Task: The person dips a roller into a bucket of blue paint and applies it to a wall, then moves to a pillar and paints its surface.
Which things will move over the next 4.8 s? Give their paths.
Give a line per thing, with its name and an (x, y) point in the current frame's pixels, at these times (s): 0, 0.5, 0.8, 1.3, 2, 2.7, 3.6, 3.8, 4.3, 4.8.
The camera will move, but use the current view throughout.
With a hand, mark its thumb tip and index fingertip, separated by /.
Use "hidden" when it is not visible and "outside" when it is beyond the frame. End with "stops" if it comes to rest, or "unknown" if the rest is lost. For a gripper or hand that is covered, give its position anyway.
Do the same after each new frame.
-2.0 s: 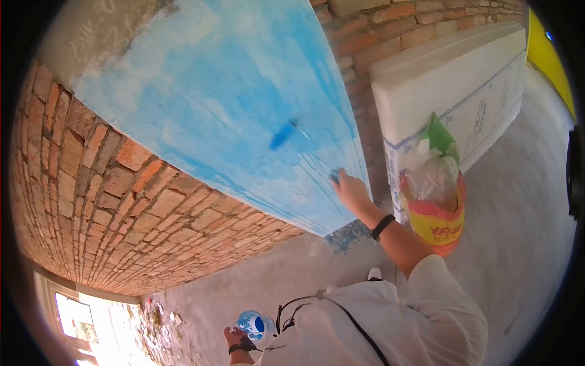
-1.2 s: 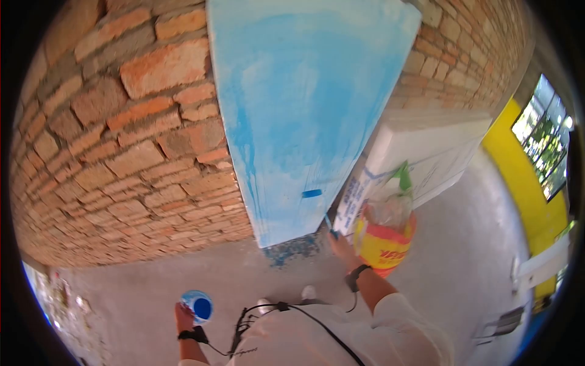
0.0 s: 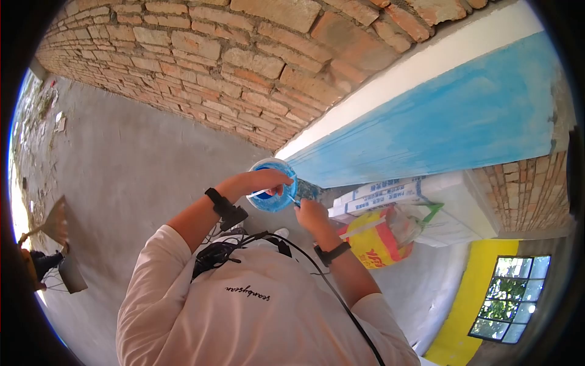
small blue paint roller: (289, 194) (299, 198) (318, 199) (345, 203) (394, 163) (397, 144) (378, 145) (362, 157) (380, 163) (397, 159)
small bucket of blue paint: (271, 186) (273, 183) (302, 182) (344, 190) (312, 176) (178, 210) (171, 203) (168, 208) (166, 213) (183, 213)
left hand: (292, 180)/(280, 193) (291, 174)/(290, 184) (319, 171)/(317, 181) (351, 171)/(349, 180) (307, 155)/(309, 160) (165, 193)/(170, 198) (151, 192)/(157, 196) (146, 195)/(152, 200) (141, 198)/(148, 205) (153, 202)/(161, 207)
right hand: (296, 208)/(304, 208) (316, 225)/(320, 217) (334, 231)/(337, 224) (355, 234)/(357, 227) (392, 204)/(393, 197) (380, 180)/(379, 180) (352, 176)/(344, 181) (347, 187)/(341, 190) (367, 190)/(363, 192) (401, 189)/(403, 191)

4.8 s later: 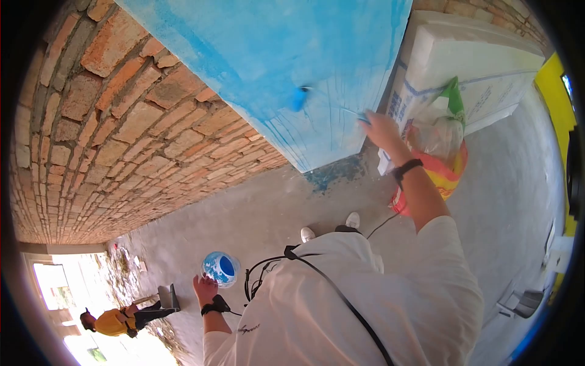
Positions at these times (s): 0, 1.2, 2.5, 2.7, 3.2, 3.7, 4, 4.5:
small blue paint roller: (324, 99) (378, 93) (383, 96) (390, 78) (388, 102) (405, 120) (407, 119) (396, 109)
small bucket of blue paint: (221, 269) (248, 276) (240, 236) (242, 231) (248, 199) (264, 198) (264, 191) (261, 195)
left hand: (196, 275)/(203, 274) (214, 285)/(223, 284) (213, 234)/(222, 236) (224, 225)/(230, 229) (257, 218)/(254, 206) (277, 219)/(274, 197) (275, 219)/(270, 197) (270, 216)/(266, 198)
right hand: (361, 121)/(369, 118) (405, 117)/(411, 118) (389, 134)/(390, 137) (394, 122)/(392, 125) (393, 143)/(393, 155) (404, 162)/(403, 175) (403, 162)/(402, 174) (395, 150)/(394, 161)

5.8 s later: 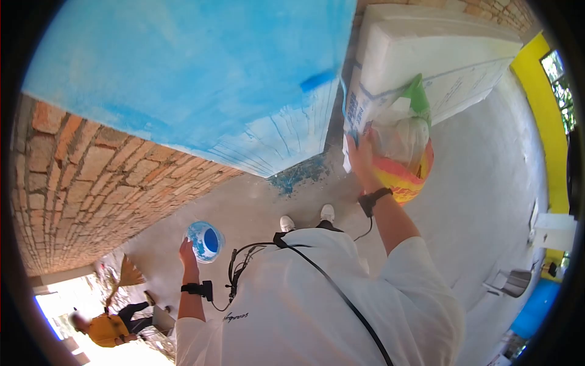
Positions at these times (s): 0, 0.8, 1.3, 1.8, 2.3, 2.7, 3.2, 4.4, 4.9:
small blue paint roller: (344, 95) (333, 101) (355, 62) (346, 68) (359, 107) (336, 157) (302, 234) (337, 231) (356, 197)
small bucket of blue paint: (205, 241) (219, 242) (223, 244) (230, 248) (234, 231) (260, 217) (277, 247) (316, 231) (343, 196)
left hand: (188, 240)/(187, 237) (189, 244)/(193, 251) (192, 247)/(195, 255) (197, 251)/(198, 258) (202, 239)/(200, 232) (231, 219)/(233, 216) (262, 237)/(271, 232) (294, 218)/(301, 219) (322, 186)/(326, 188)
right hand: (349, 136)/(353, 138) (349, 135)/(353, 136) (368, 105)/(367, 107) (360, 109)/(361, 111) (370, 143)/(372, 141) (365, 190)/(370, 176) (330, 238)/(335, 228) (367, 233)/(363, 240) (383, 207)/(384, 210)

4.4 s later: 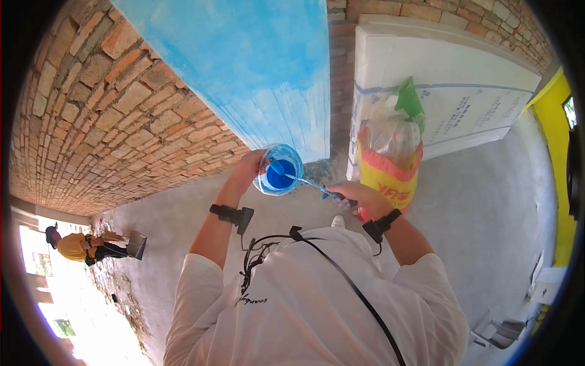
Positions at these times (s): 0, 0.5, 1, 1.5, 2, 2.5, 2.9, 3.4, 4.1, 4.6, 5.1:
small blue paint roller: (300, 179) (327, 161) (340, 102) (337, 106) (335, 96) (321, 81) (325, 96) (333, 92) (296, 95) (236, 104) (225, 103)
small bucket of blue paint: (279, 170) (311, 149) (289, 152) (237, 196) (244, 203) (247, 187) (239, 193) (228, 201) (209, 208) (204, 216) (201, 218)
left hand: (262, 150)/(269, 156) (293, 134)/(297, 139) (266, 143)/(272, 145) (220, 199)/(221, 193) (227, 208)/(231, 205) (232, 190)/(239, 191) (225, 197)/(232, 197) (216, 205)/(223, 203) (201, 212)/(208, 210) (197, 216)/(203, 216) (193, 219)/(200, 219)
right hand: (327, 188)/(325, 198) (352, 176)/(356, 184) (354, 139)/(356, 140) (335, 134)/(337, 135) (329, 126)/(332, 127) (321, 112)/(326, 113) (338, 119)/(344, 117) (347, 114)/(354, 112) (313, 115)/(320, 111) (259, 115)/(267, 110) (244, 118)/(254, 113)

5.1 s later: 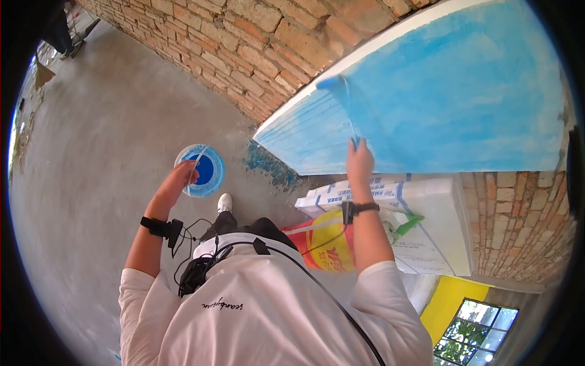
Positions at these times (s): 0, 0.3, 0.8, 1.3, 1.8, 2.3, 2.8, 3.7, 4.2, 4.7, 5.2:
small blue paint roller: (349, 102) (365, 127) (339, 106) (380, 160) (382, 173) (372, 142) (371, 150) (367, 190) (344, 224) (336, 242) (340, 245)
small bucket of blue paint: (200, 170) (200, 171) (203, 170) (213, 165) (237, 180) (253, 182) (233, 158) (241, 134) (319, 184) (347, 238) (347, 251)
left hand: (190, 162)/(197, 168) (191, 160)/(197, 168) (195, 159)/(200, 167) (198, 158)/(206, 162) (212, 165)/(220, 168) (224, 162)/(233, 165) (210, 134)/(217, 138) (240, 117)/(241, 125) (325, 160)/(324, 166) (359, 226)/(352, 228) (359, 238)/(352, 239)
right hand: (350, 140)/(357, 145) (370, 163)/(377, 165) (349, 142)/(356, 146) (382, 191)/(388, 191) (384, 198)/(389, 199) (376, 169)/(377, 173) (378, 177)/(383, 182) (359, 224)/(363, 224) (341, 256)/(340, 253) (336, 261)/(337, 262) (340, 259)/(339, 258)

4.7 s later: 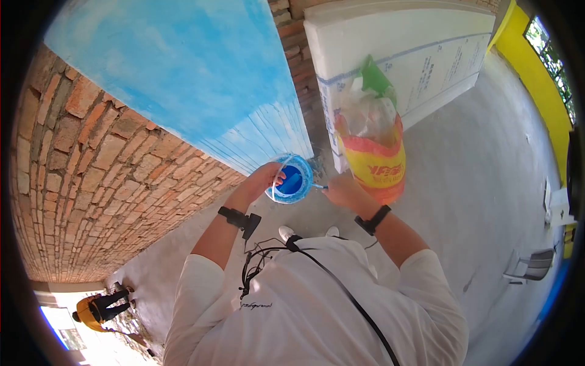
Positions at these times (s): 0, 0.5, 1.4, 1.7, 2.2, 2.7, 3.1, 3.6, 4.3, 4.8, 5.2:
small blue paint roller: (305, 184) (313, 181) (261, 192) (265, 171) (260, 111) (275, 83) (281, 112) (289, 112) (251, 111) (240, 113) (242, 137)
small bucket of blue paint: (289, 178) (300, 185) (229, 187) (215, 187) (201, 213) (200, 247) (206, 260) (205, 264) (204, 266) (200, 259) (195, 260)
left hand: (277, 164)/(285, 168) (286, 170)/(291, 175) (225, 170)/(233, 175) (209, 173)/(218, 178) (188, 208)/(195, 210) (178, 255)/(186, 254) (180, 269)/(188, 268) (181, 278)/(188, 276) (187, 276)/(194, 273) (185, 266)/(191, 264) (182, 268)/(188, 266)
right hand: (327, 192)/(334, 190) (328, 187)/(332, 186) (283, 198)/(286, 212) (283, 189)/(287, 197) (273, 118)/(276, 121) (297, 94)/(295, 97) (288, 115)/(291, 116) (295, 113)/(297, 114) (267, 116)/(269, 121) (257, 118)/(258, 123) (252, 135)/(254, 139)

